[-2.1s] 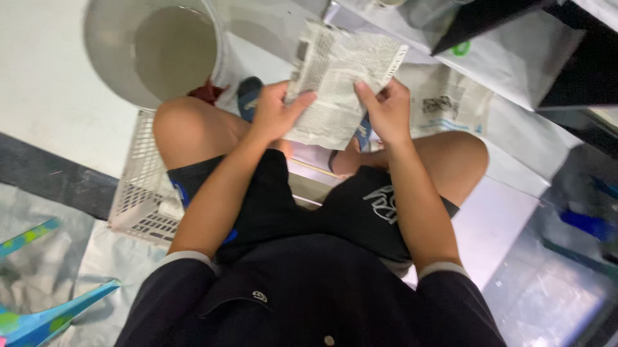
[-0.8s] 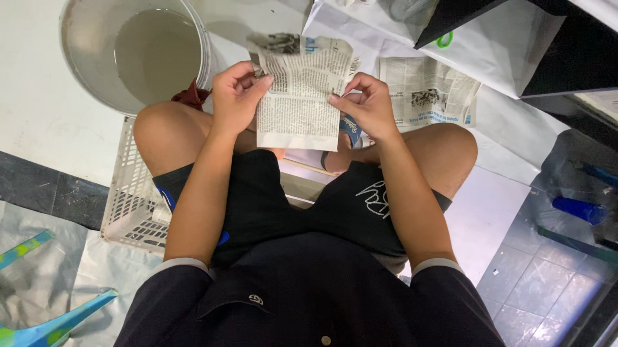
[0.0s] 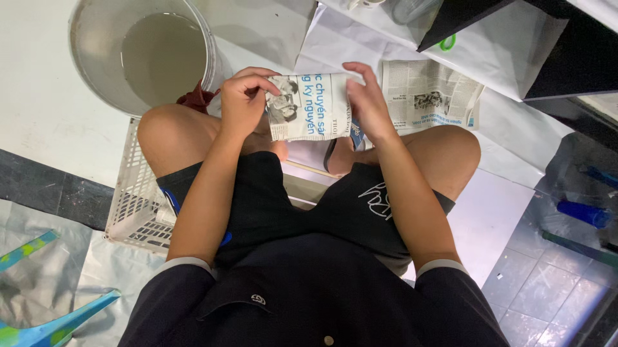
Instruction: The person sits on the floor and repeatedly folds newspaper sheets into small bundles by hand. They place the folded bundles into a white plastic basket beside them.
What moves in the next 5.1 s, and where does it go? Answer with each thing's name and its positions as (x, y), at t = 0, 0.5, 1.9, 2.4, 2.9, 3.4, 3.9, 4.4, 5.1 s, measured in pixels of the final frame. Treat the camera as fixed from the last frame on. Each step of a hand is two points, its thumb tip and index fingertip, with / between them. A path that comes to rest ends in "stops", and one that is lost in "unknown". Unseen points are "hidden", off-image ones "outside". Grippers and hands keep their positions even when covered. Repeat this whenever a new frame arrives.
newspaper sheet with blue headline: (309, 106) (311, 116) (318, 85) (315, 104) (314, 112) (320, 113) (315, 93) (318, 107) (316, 103)
left hand: (262, 89)/(277, 90) (310, 106)/(305, 97) (298, 93)/(297, 83) (285, 97)/(301, 92) (305, 103)/(303, 92) (306, 105)/(311, 95) (305, 96)/(302, 87) (294, 103)/(300, 103) (306, 92)/(308, 89)
right hand: (344, 88)/(343, 74) (323, 105)/(323, 94) (330, 97)/(331, 86) (350, 85)/(335, 78) (325, 101)/(325, 87) (339, 84)/(335, 80) (322, 100)/(322, 88) (338, 100)/(326, 92) (328, 93)/(327, 89)

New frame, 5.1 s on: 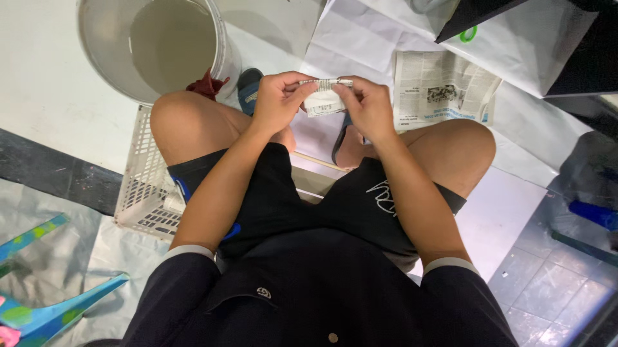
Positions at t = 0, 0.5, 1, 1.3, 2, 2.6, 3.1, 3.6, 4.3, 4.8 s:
newspaper sheet with blue headline: (325, 97) (381, 114) (464, 168) (464, 167) hidden hidden hidden hidden hidden hidden
newspaper sheet with red masthead: hidden hidden hidden hidden hidden (196, 199) (196, 199) (181, 195) (175, 206) (176, 197)
left hand: (315, 86)/(317, 83) (367, 122)/(362, 126) (409, 155)/(421, 140) (412, 154)/(428, 137) (198, 157)/(200, 145) (154, 211)/(153, 209) (207, 209)/(194, 203) (202, 202)/(184, 199) (175, 222)/(173, 214) (162, 215)/(163, 217)
right hand: (338, 87)/(336, 84) (413, 109)/(413, 104) (466, 179)/(460, 179) (447, 179)/(447, 182) (366, 171)/(363, 153) (144, 283)/(139, 279) (133, 241)/(133, 250) (136, 207)/(131, 230) (131, 214)/(126, 237) (135, 216)/(128, 237)

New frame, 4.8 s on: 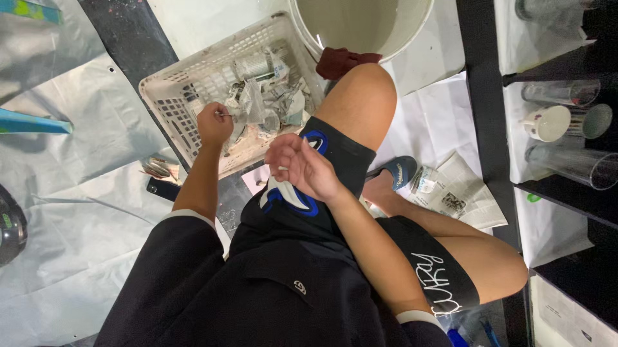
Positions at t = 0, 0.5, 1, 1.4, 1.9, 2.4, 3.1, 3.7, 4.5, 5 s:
newspaper sheet with red masthead: (245, 106) (247, 107) (245, 101) (248, 81) (396, 105) (463, 182) (465, 186) (453, 129) (467, 126) (460, 143)
small white dish: hidden hidden hidden hidden hidden hidden (525, 191) (560, 96) hidden hidden
left hand: (225, 112)/(225, 114) (246, 116)/(241, 113) (242, 101)/(221, 95) (232, 76)/(222, 66) (381, 96)/(402, 67) (454, 155)/(466, 144) (467, 168)/(461, 164) (460, 94)/(455, 101) (448, 97)/(440, 105) (447, 102)/(449, 109)
right hand: (307, 137)/(276, 145) (307, 137)/(279, 145) (295, 139)/(269, 146) (285, 139)/(261, 142) (433, 174)/(463, 148) (464, 234)/(476, 223) (491, 207)/(497, 204) (577, 120)/(560, 119) outside (513, 143)/(565, 118)

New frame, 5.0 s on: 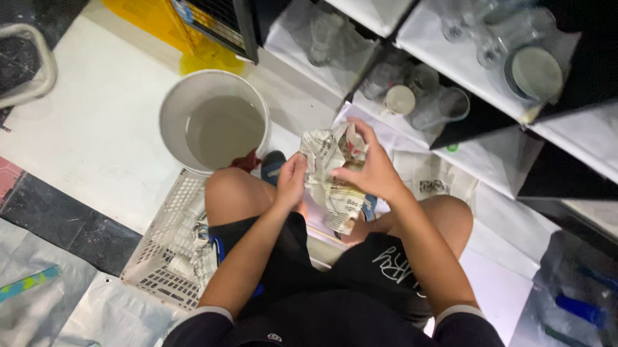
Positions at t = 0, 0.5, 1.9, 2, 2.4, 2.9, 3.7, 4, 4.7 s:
newspaper sheet with red masthead: (334, 175) (362, 182) (369, 185) (369, 186) (358, 200) (361, 196) (344, 182) (350, 192) (368, 161)
left hand: (302, 158)/(312, 158) (357, 195)/(332, 141) (318, 163)/(318, 159) (317, 161)/(320, 153) (337, 176)/(345, 154) (331, 161)/(328, 163) (308, 140)/(310, 138) (312, 142)/(310, 139) (327, 157)/(327, 151)
right hand: (336, 166)/(349, 125) (385, 170)/(391, 172) (425, 169)/(422, 168) (430, 168)/(424, 169) (386, 184)/(379, 174) (423, 157)/(428, 153) (381, 178)/(379, 175) (389, 170)/(385, 168) (399, 169)/(398, 162)

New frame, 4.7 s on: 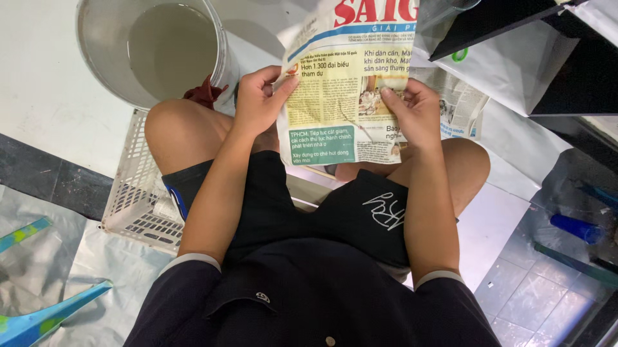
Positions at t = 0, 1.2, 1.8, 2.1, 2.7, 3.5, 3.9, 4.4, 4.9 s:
newspaper sheet with red masthead: (346, 85) (331, 106) (321, 126) (331, 125) (388, 105) (366, 125) (341, 77) (343, 101) (338, 110)
left hand: (294, 82)/(295, 75) (260, 82)/(282, 65) (326, 118)/(323, 109) (324, 112)/(319, 106) (303, 91)/(292, 95) (318, 114)/(313, 93) (321, 103)/(323, 99) (310, 101)/(316, 91) (294, 104)/(317, 102)
right hand: (384, 92)/(384, 84) (379, 93)/(386, 80) (339, 117)/(340, 105) (367, 94)/(363, 90) (460, 76)/(456, 70) (404, 92)/(399, 90) (369, 99)/(384, 67) (363, 100)/(364, 87) (360, 96)/(368, 70)

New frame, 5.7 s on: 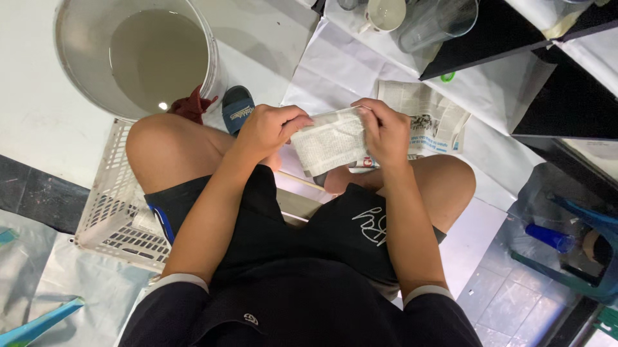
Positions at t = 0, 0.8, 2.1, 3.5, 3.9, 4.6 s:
newspaper sheet with red masthead: (330, 140) (335, 119) (316, 110) (450, 197) hidden hidden
left hand: (308, 120)/(306, 114) (307, 116)/(312, 109) (273, 106)/(272, 101) (386, 172)/(392, 163) (373, 188)/(377, 176) (101, 225)/(117, 217)
right hand: (363, 107)/(360, 103) (347, 117)/(349, 107) (342, 82)/(343, 76) (447, 213)/(444, 212) (472, 203)/(486, 194) (217, 318)/(199, 308)

